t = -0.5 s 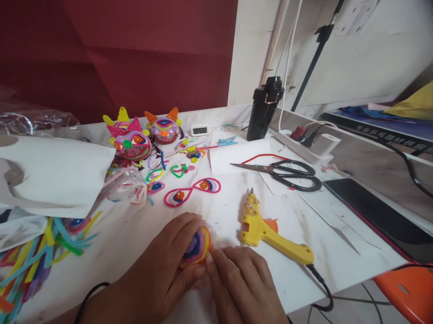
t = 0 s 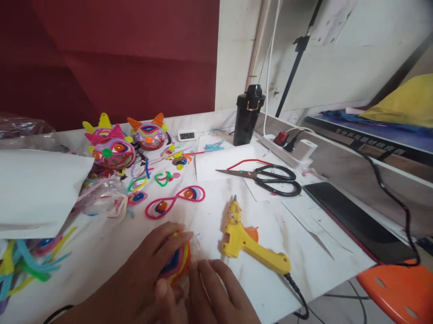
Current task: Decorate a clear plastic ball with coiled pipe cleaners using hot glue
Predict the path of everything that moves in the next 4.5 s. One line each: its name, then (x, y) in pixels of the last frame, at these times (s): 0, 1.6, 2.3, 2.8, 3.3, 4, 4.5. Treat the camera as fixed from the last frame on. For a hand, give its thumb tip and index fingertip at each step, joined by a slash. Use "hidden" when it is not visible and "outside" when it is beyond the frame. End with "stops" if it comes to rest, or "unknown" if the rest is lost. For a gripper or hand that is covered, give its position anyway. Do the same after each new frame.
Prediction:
clear plastic ball with coiled pipe cleaners: (179, 263) (192, 208) (190, 208) stops
left hand: (175, 279)/(186, 237) (194, 224)/(205, 199) unknown

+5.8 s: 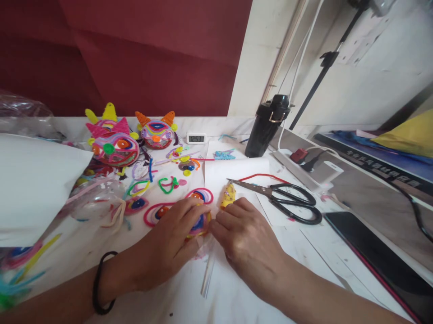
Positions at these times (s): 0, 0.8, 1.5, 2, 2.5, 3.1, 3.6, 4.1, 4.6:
clear plastic ball with coiled pipe cleaners: (199, 228) (198, 226) (197, 227) (195, 226) (192, 227) (191, 230) (189, 237) (192, 238) (192, 240)
left hand: (199, 234)/(216, 214) (196, 234)/(210, 212) (195, 235)/(209, 212) (197, 235)/(201, 200) (201, 239)/(203, 204) (198, 255)/(196, 211) (195, 255)/(192, 212) (191, 258)/(188, 212) (190, 266)/(189, 213)
right hand: (218, 226)/(215, 239) (220, 223)/(208, 233) (221, 224)/(211, 235) (214, 224)/(206, 231) (216, 227)/(208, 234) (212, 226)/(208, 234) (212, 231)/(208, 238) (215, 235)/(210, 243) (217, 241)/(208, 245)

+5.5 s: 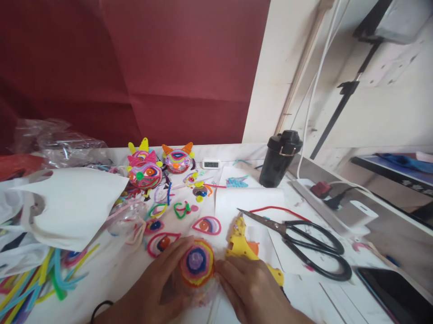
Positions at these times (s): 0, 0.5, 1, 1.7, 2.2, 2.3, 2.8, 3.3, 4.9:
clear plastic ball with coiled pipe cleaners: (196, 268) (197, 269) (198, 271) (199, 270) (202, 271) (203, 270) (207, 268) (206, 275) (204, 273)
left hand: (186, 298)/(189, 246) (190, 292)/(192, 243) (194, 286)/(196, 242) (202, 278)/(212, 249) (208, 275)/(219, 260) (207, 274)/(219, 260) (202, 275)/(219, 258) (205, 272)/(222, 262) (202, 294)/(220, 257)
right hand: (222, 272)/(214, 280) (218, 269)/(214, 279) (222, 271)/(215, 288) (226, 272)/(216, 278) (223, 271)/(215, 276) (223, 272)/(216, 278) (226, 269)/(220, 268) (256, 269)/(249, 243) unknown

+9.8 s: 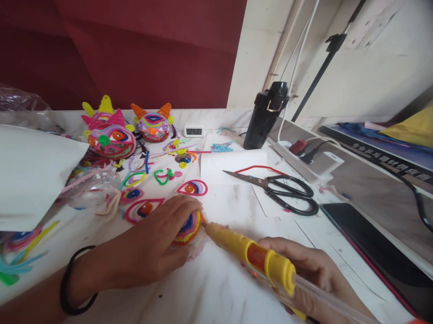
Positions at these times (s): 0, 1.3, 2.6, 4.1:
clear plastic ball with coiled pipe cleaners: (189, 230) (189, 231) (188, 229) (175, 241)
yellow hot glue gun: (254, 256) (234, 221) stops
left hand: (191, 245)/(206, 213) (189, 244)/(205, 216) (191, 242)/(203, 220) (180, 256)/(189, 214)
right hand: (275, 275)/(250, 253) (221, 252)/(205, 245) (199, 248)/(196, 245) (200, 244)/(199, 245)

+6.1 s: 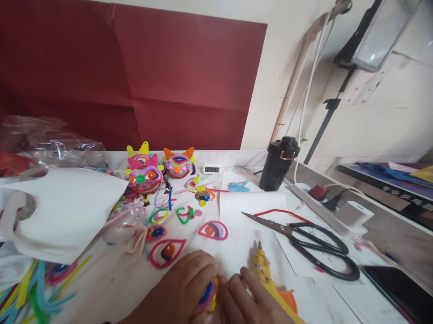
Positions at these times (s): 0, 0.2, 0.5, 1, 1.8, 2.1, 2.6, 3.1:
yellow hot glue gun: (265, 279) (265, 279) (265, 279) (265, 279) (265, 279) (265, 279) (271, 294) (269, 298)
left hand: (208, 311)/(222, 272) (209, 308)/(221, 270) (208, 314)/(222, 272) (209, 315)/(223, 278) (209, 311)/(228, 278) (211, 311)/(229, 280) (207, 310)/(224, 274) (208, 305)/(219, 270)

